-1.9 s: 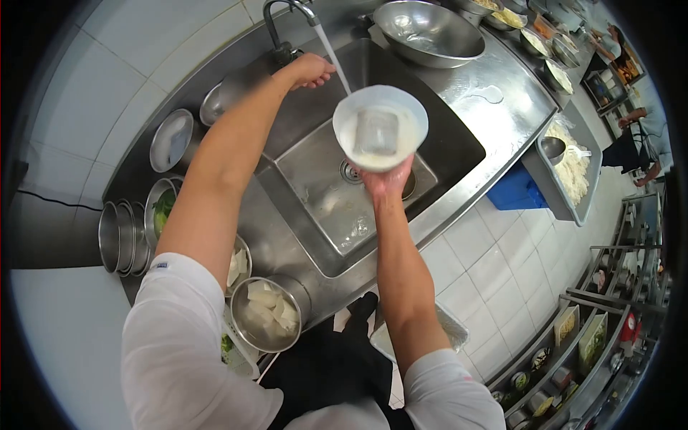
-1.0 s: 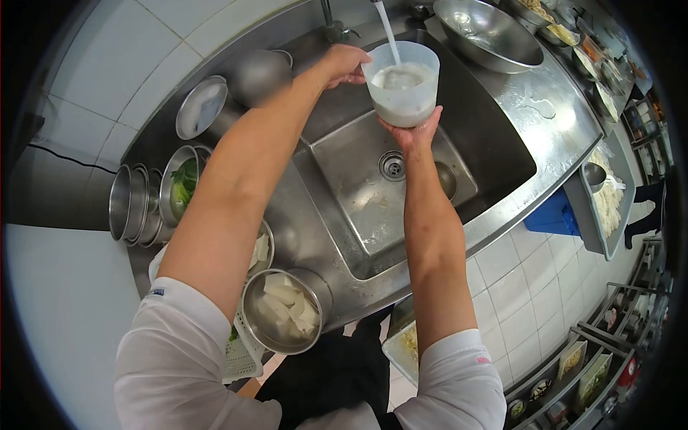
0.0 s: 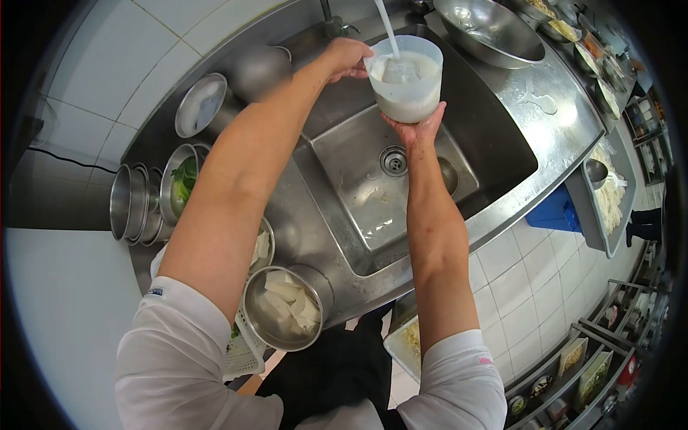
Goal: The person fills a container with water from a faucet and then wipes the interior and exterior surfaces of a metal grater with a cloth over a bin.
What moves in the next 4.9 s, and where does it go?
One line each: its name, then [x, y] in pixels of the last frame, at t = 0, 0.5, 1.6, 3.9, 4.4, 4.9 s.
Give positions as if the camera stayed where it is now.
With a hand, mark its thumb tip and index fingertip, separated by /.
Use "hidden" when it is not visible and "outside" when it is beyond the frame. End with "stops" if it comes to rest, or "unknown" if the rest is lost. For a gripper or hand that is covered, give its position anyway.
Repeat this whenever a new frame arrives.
translucent plastic container: [406, 80] [404, 79] [473, 125] [537, 260] [477, 372] [386, 392]
gray mesh scrubbing cloth: [401, 71] [397, 69] [474, 121] [544, 234] [477, 364] [386, 389]
left hand: [372, 53]/[374, 53] [371, 53]/[373, 53] [409, 61]/[415, 73] [571, 194]/[542, 218] [473, 346]/[466, 330] [383, 373]/[381, 366]
right hand: [446, 103]/[414, 85] [444, 103]/[413, 84] [500, 154]/[471, 129] [557, 254]/[545, 214] [491, 372]/[487, 342] [401, 395]/[396, 375]

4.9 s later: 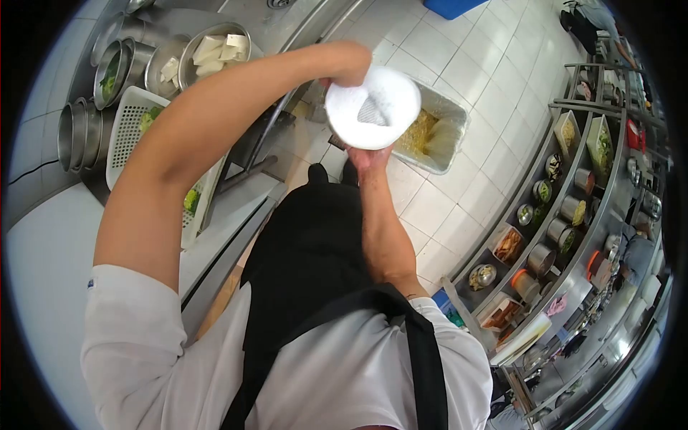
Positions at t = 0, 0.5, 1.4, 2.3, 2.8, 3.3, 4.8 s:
translucent plastic container: [372, 107] [333, 154] [343, 152] [348, 144] stops
gray mesh scrubbing cloth: [372, 111] [335, 157] [346, 151] hidden hidden hidden hidden
gray lined waste bin: [424, 129] [424, 129] [424, 129] [424, 129] [410, 122] [407, 124] [399, 100]
left hand: [346, 76]/[342, 77] [315, 138]/[314, 139] [331, 145]/[330, 145] [340, 135]/[337, 137] [399, 69]/[396, 68] [390, 76]/[384, 76] [338, 101]/[339, 102]
right hand: [395, 116]/[372, 97] [363, 155]/[342, 149] [359, 146]/[351, 145] [348, 146]/[351, 143] [356, 140]/[357, 139] [391, 151]/[382, 156] [380, 152]/[383, 157]

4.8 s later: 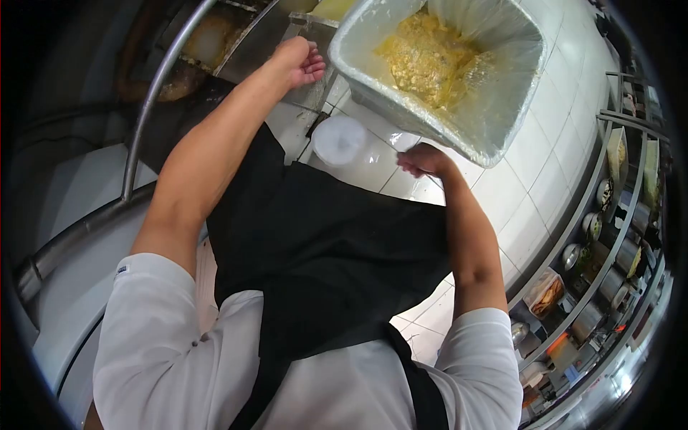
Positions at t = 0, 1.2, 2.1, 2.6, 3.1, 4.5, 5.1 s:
gray mesh scrubbing cloth: hidden hidden [340, 134] [341, 167] [459, 169] [565, 5] [573, 20]
perforated metal basket (grater): [304, 59] [305, 54] [293, 63] [241, 64] hidden hidden hidden
left hand: [315, 46]/[319, 51] [291, 60]/[298, 54] [270, 54]/[270, 52] [211, 74]/[216, 73] [90, 47]/[82, 52] unknown
right hand: [398, 156]/[402, 167] [338, 136]/[338, 135] [339, 144]/[344, 144] [344, 167]/[343, 153] [502, 212]/[482, 116] unknown

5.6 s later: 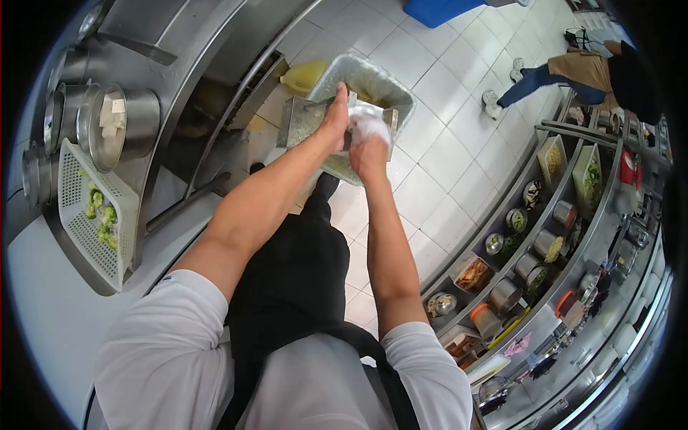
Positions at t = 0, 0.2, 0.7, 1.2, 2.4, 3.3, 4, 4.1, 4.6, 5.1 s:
gray mesh scrubbing cloth: [370, 127] [366, 135] [365, 146] [347, 141] [382, 94] [371, 111] [369, 120] [359, 111] [352, 109] [360, 120]
perforated metal basket (grater): [333, 125] [339, 128] [355, 121] [349, 114] [339, 131] [336, 105] [369, 114] stops
left hand: [342, 85]/[367, 101] [342, 96]/[361, 109] [326, 91]/[338, 98] [318, 93]/[328, 98] [338, 99]/[340, 114] [353, 98]/[355, 114] [348, 91]/[350, 104] [348, 86]/[349, 99] [347, 77]/[347, 90] [348, 84]/[346, 97]
right hand: [356, 136]/[352, 121] [354, 147]/[351, 130] [356, 145]/[364, 137] [338, 145]/[347, 132] [379, 104]/[368, 90] [362, 118]/[362, 102] [369, 111]/[375, 108] [359, 110]/[372, 107] [348, 120]/[349, 105] [352, 123]/[358, 116]

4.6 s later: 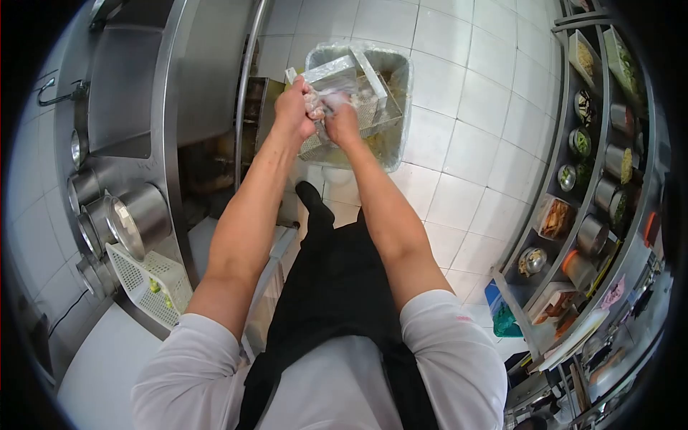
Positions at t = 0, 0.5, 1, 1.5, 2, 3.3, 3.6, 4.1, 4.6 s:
gray mesh scrubbing cloth: [337, 101] [354, 107] [347, 117] [395, 135] [357, 89] [362, 77] [355, 102] [347, 110] [336, 107]
perforated metal basket (grater): [346, 99] [344, 103] [343, 102] [336, 110] [331, 114] [325, 109] [336, 111] [340, 114] [330, 118]
left hand: [302, 78]/[306, 91] [306, 83]/[310, 97] [294, 81]/[304, 91] [271, 88]/[280, 103] [266, 95]/[269, 114] [330, 115]/[326, 110] [330, 116]/[333, 107] [302, 112]/[297, 83] [275, 133]/[286, 146]
right hand: [340, 114]/[332, 99] [346, 115]/[351, 104] [343, 128]/[348, 112] [395, 143]/[395, 129] [351, 98]/[346, 83] [372, 88]/[354, 75] [357, 117]/[348, 107] [346, 126]/[341, 113] [336, 122]/[334, 108]

